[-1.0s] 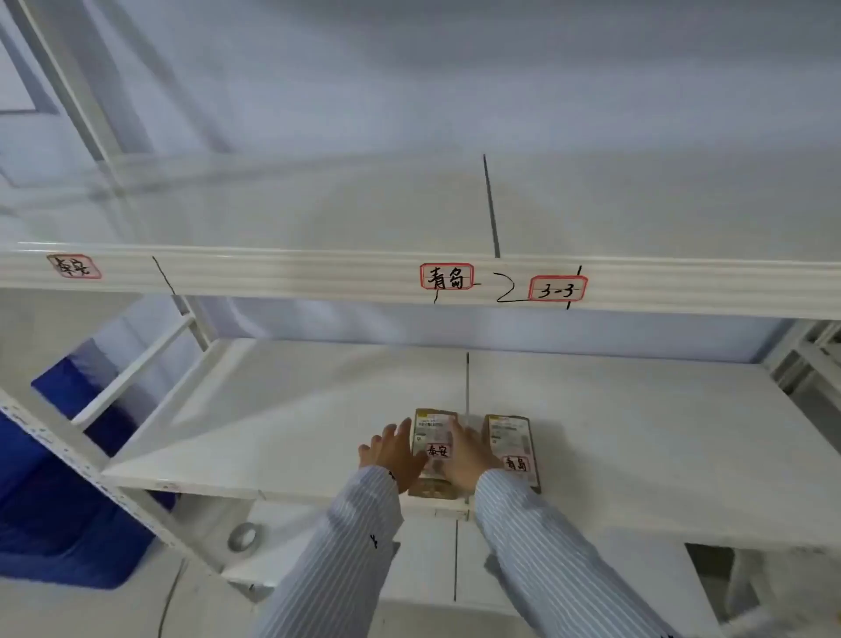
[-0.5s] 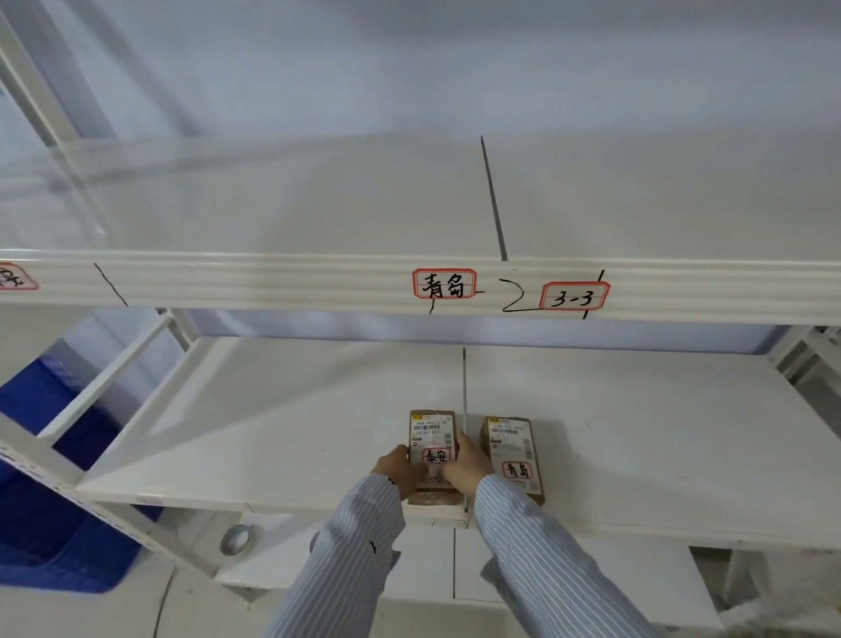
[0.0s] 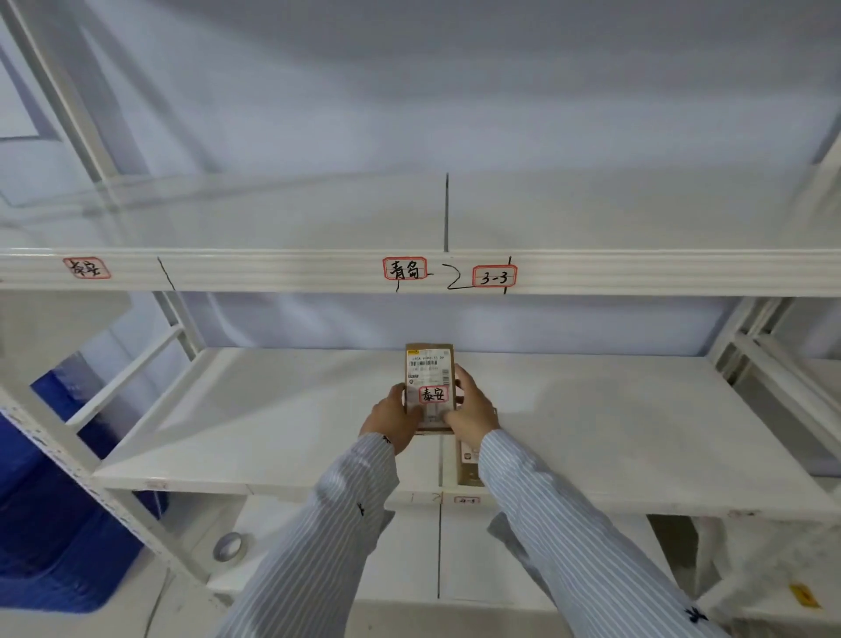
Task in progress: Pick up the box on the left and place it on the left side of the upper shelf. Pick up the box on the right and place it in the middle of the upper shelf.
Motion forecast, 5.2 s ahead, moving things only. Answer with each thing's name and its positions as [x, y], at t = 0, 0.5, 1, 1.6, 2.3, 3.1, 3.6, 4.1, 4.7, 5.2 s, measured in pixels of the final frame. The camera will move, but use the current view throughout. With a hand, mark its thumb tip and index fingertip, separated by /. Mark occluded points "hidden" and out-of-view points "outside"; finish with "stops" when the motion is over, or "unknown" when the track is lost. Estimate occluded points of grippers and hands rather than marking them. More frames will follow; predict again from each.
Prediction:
small cardboard box labeled 泰安: [430, 387] [475, 376] [472, 383] [230, 224] [111, 177] [117, 199] stops
left hand: [418, 403]/[407, 385] [462, 404]/[443, 373] [460, 420]/[434, 377] [193, 251]/[180, 218] [62, 161]/[50, 155] [74, 132]/[70, 124] [282, 215]/[277, 200] [482, 409]/[460, 369] [494, 521]/[471, 486] [471, 464]/[450, 445]
right hand: [447, 417]/[450, 367] [499, 423]/[511, 355] [500, 439]/[517, 354] [249, 278]/[246, 176] [99, 183]/[106, 161] [108, 163]/[159, 144] [335, 227]/[358, 171] [539, 431]/[555, 361] [551, 560]/[560, 497] [494, 479]/[509, 463]

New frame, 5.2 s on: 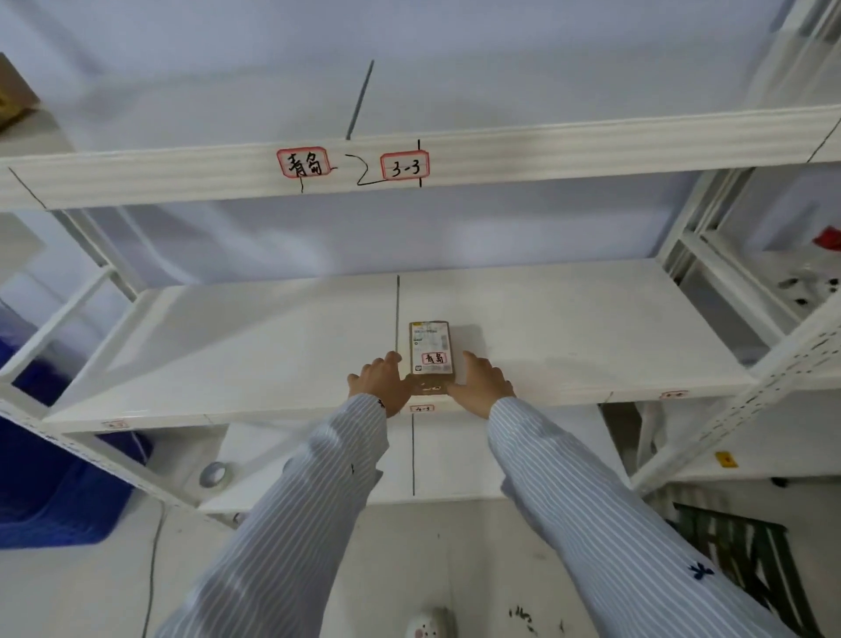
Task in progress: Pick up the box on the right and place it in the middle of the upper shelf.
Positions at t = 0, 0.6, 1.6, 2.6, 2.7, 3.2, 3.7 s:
small cardboard box labeled 青岛: [431, 355] [432, 351] [430, 302] [360, 70] [339, 30] [281, 8] [299, 74]
left hand: [416, 372]/[397, 358] [421, 357]/[417, 358] [402, 331]/[396, 293] [298, 114]/[314, 64] [277, 73]/[303, 36] [231, 6]/[255, 34] [256, 49]/[269, 78]
right hand: [436, 383]/[453, 368] [438, 358]/[436, 351] [458, 346]/[459, 289] [421, 148]/[381, 53] [401, 108]/[361, 22] [326, 34]/[315, 25] [331, 56]/[327, 68]

